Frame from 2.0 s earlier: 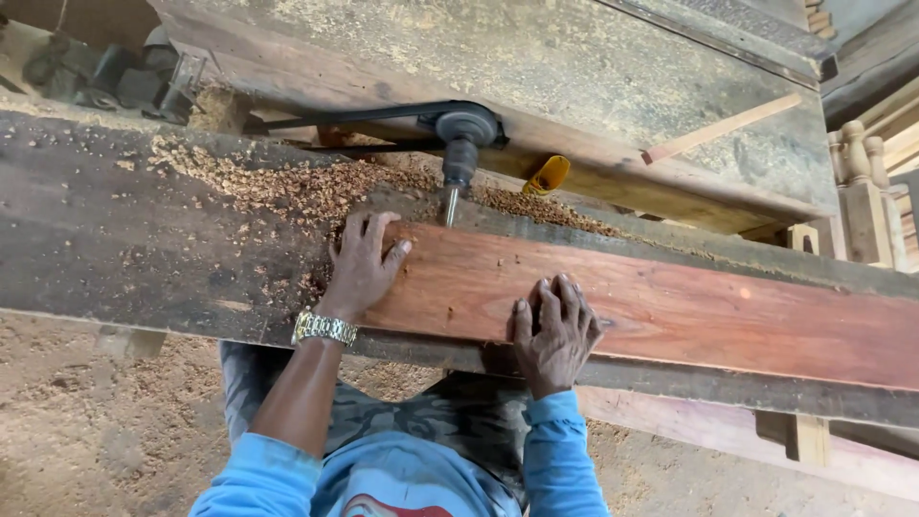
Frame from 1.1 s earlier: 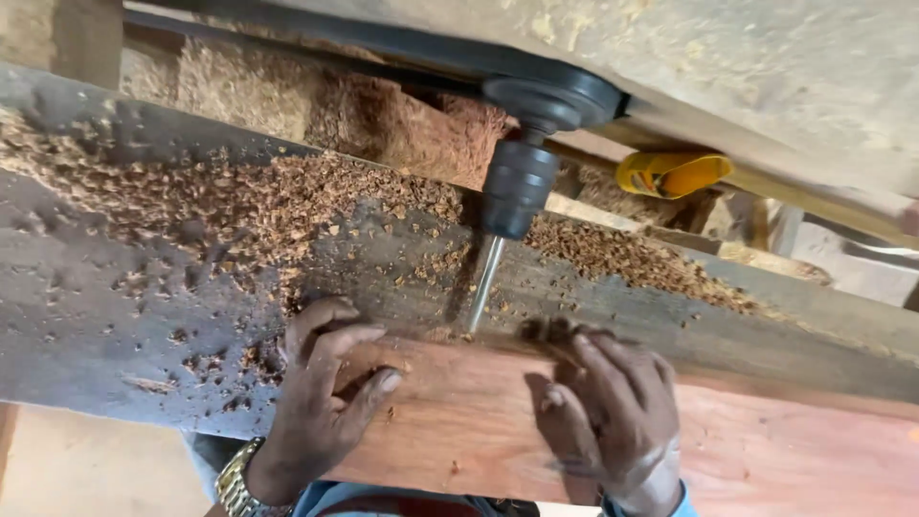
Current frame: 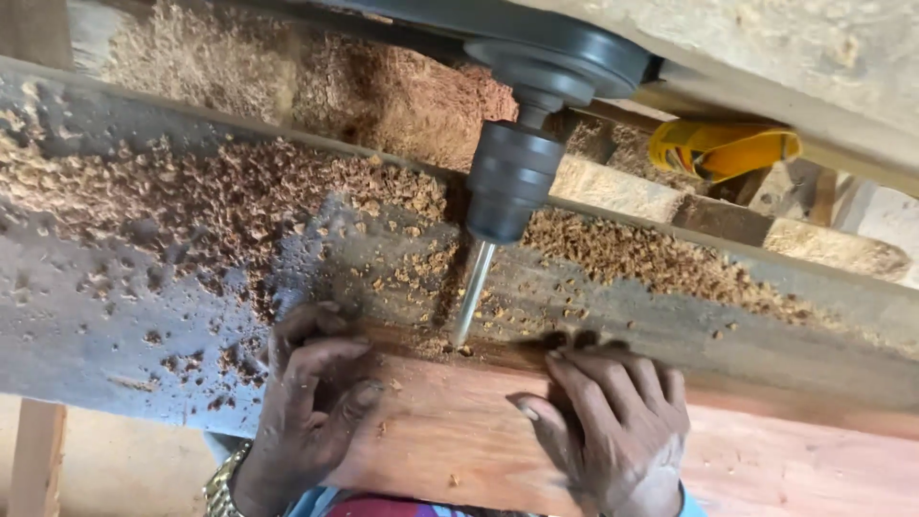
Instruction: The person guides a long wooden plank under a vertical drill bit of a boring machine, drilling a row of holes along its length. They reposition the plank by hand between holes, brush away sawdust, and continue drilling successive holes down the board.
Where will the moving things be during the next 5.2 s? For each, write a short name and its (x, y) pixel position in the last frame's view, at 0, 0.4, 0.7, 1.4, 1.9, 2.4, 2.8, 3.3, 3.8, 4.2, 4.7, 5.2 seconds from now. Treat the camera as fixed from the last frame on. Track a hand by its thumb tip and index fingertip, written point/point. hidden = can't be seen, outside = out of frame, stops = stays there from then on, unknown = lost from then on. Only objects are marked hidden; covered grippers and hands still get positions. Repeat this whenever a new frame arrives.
long reddish wooden plank: (632, 454) (626, 443) (615, 442) (619, 440) (618, 440) (607, 433) (608, 436) (604, 436) (606, 432) (619, 431) (620, 428) (662, 401)
left hand: (379, 393)/(358, 348) (376, 382)/(366, 344) (373, 382)/(362, 348) (364, 380)/(355, 344) (368, 375)/(359, 340) (374, 370)/(364, 335) (376, 367)/(366, 335) (376, 358)/(366, 328) (380, 352)/(374, 321) (381, 350)/(376, 319) (384, 348)/(377, 313) (418, 299)/(414, 257)
right hand: (519, 399)/(558, 356) (587, 480)/(627, 467) (576, 464)/(578, 469) (580, 473)/(578, 468) (583, 462)/(580, 463) (577, 463)/(579, 459) (584, 462)/(582, 460) (593, 463)/(597, 460) (592, 461)/(600, 460) (601, 460)/(610, 450) (600, 460)/(608, 447) (645, 435)/(658, 431)

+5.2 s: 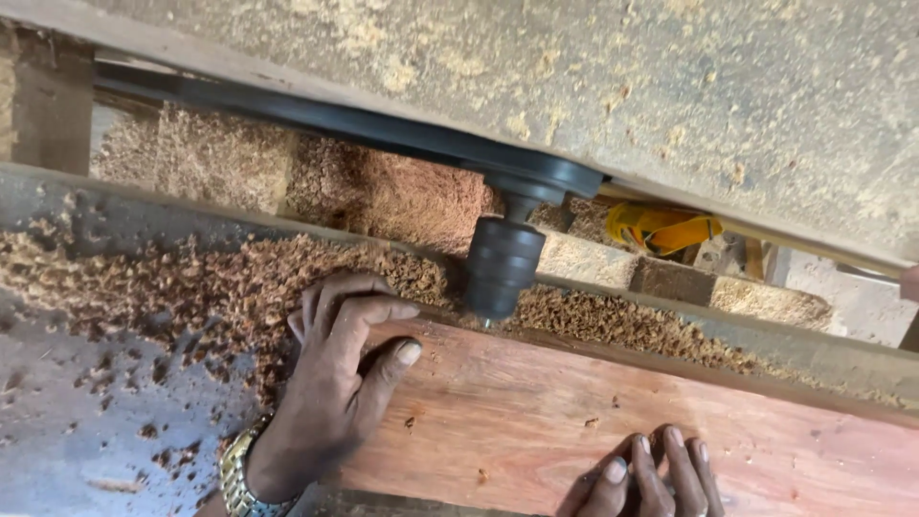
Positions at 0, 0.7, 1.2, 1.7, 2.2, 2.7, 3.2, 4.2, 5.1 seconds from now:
long reddish wooden plank: (632, 424) (667, 468) (643, 502) (610, 469) (617, 463) (614, 455) (605, 445) (607, 431) (654, 515)
left hand: (415, 352)/(409, 315) (402, 352)/(402, 312) (356, 435)/(356, 390) (361, 426)/(358, 398) (356, 420)/(354, 394) (359, 406)/(362, 384) (375, 385)/(369, 353) (391, 352)/(393, 320) (371, 392)/(372, 357)
right hand: (622, 459)/(633, 454) (606, 453)/(626, 433) (578, 496)/(594, 478) (573, 497)/(573, 492) (571, 503)/(576, 489) (578, 500)/(581, 482) (602, 491)/(610, 470) (619, 485)/(619, 463) (599, 496)/(607, 480)

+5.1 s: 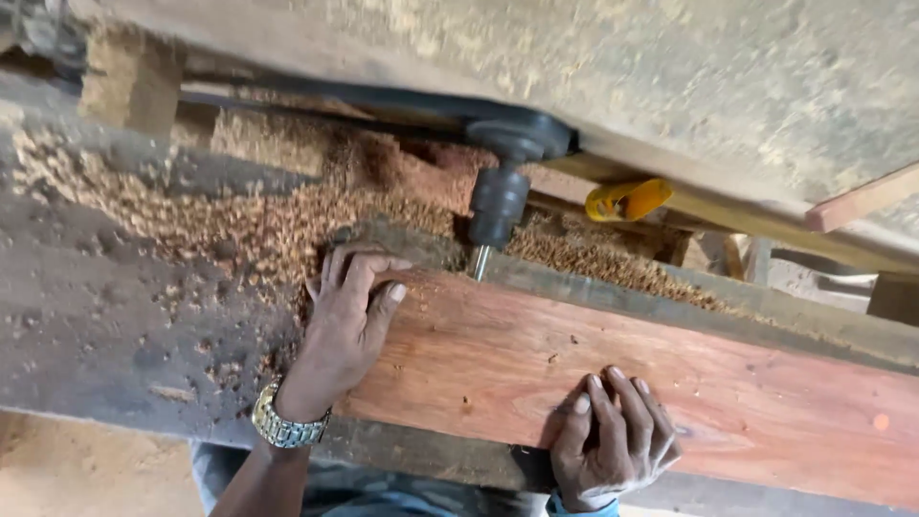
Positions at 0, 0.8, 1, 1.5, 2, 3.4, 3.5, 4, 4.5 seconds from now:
long reddish wooden plank: (632, 388) (591, 366) (600, 358) (618, 350) (640, 404) (651, 396) (651, 392) (602, 356) (691, 436)
left hand: (401, 291)/(401, 272) (402, 286)/(405, 270) (407, 276)/(413, 261) (419, 264)/(424, 246) (425, 266)/(430, 231) (8, 385)/outside outside outside (88, 379)/(68, 368)
right hand: (589, 398)/(595, 384) (594, 402)/(598, 388) (594, 394)/(599, 382) (602, 382)/(607, 372) (600, 392)/(607, 373) (567, 365)/(580, 351) (570, 362)/(594, 346) (572, 358)/(588, 344) (553, 372)/(591, 338)

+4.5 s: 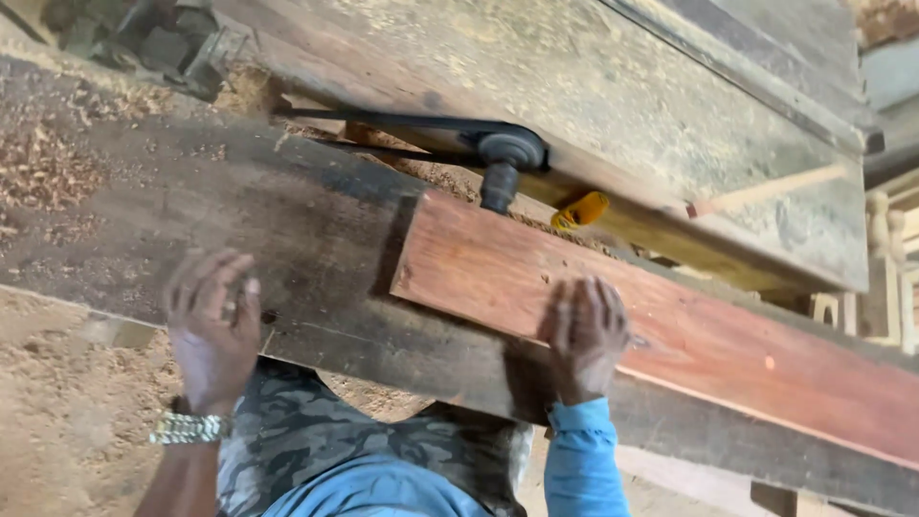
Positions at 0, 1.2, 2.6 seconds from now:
long reddish wooden plank: (653, 330) (680, 348) (624, 370)
left hand: (250, 279)/(239, 270) (468, 211)/(460, 183) (440, 357)/(428, 328)
right hand: (561, 302)/(584, 276) (577, 243)/(588, 237) (635, 350)/(637, 345)

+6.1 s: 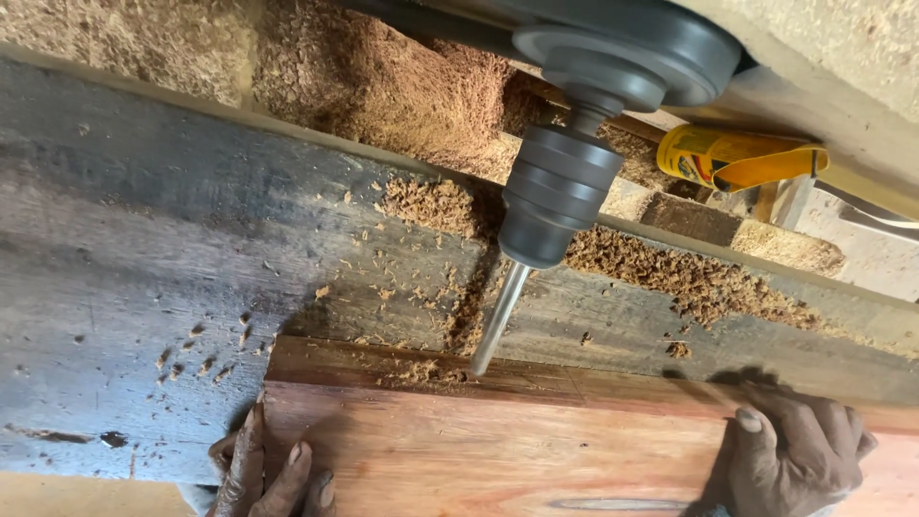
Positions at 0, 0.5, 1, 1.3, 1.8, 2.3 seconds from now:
long reddish wooden plank: (603, 448) (597, 454) (611, 456) (683, 500) (708, 505) (718, 501)
right hand: (746, 412)/(755, 405) (758, 439)/(759, 414) (759, 401)/(766, 394) outside/(693, 484) (624, 462)/(626, 471) (643, 465)/(635, 468)

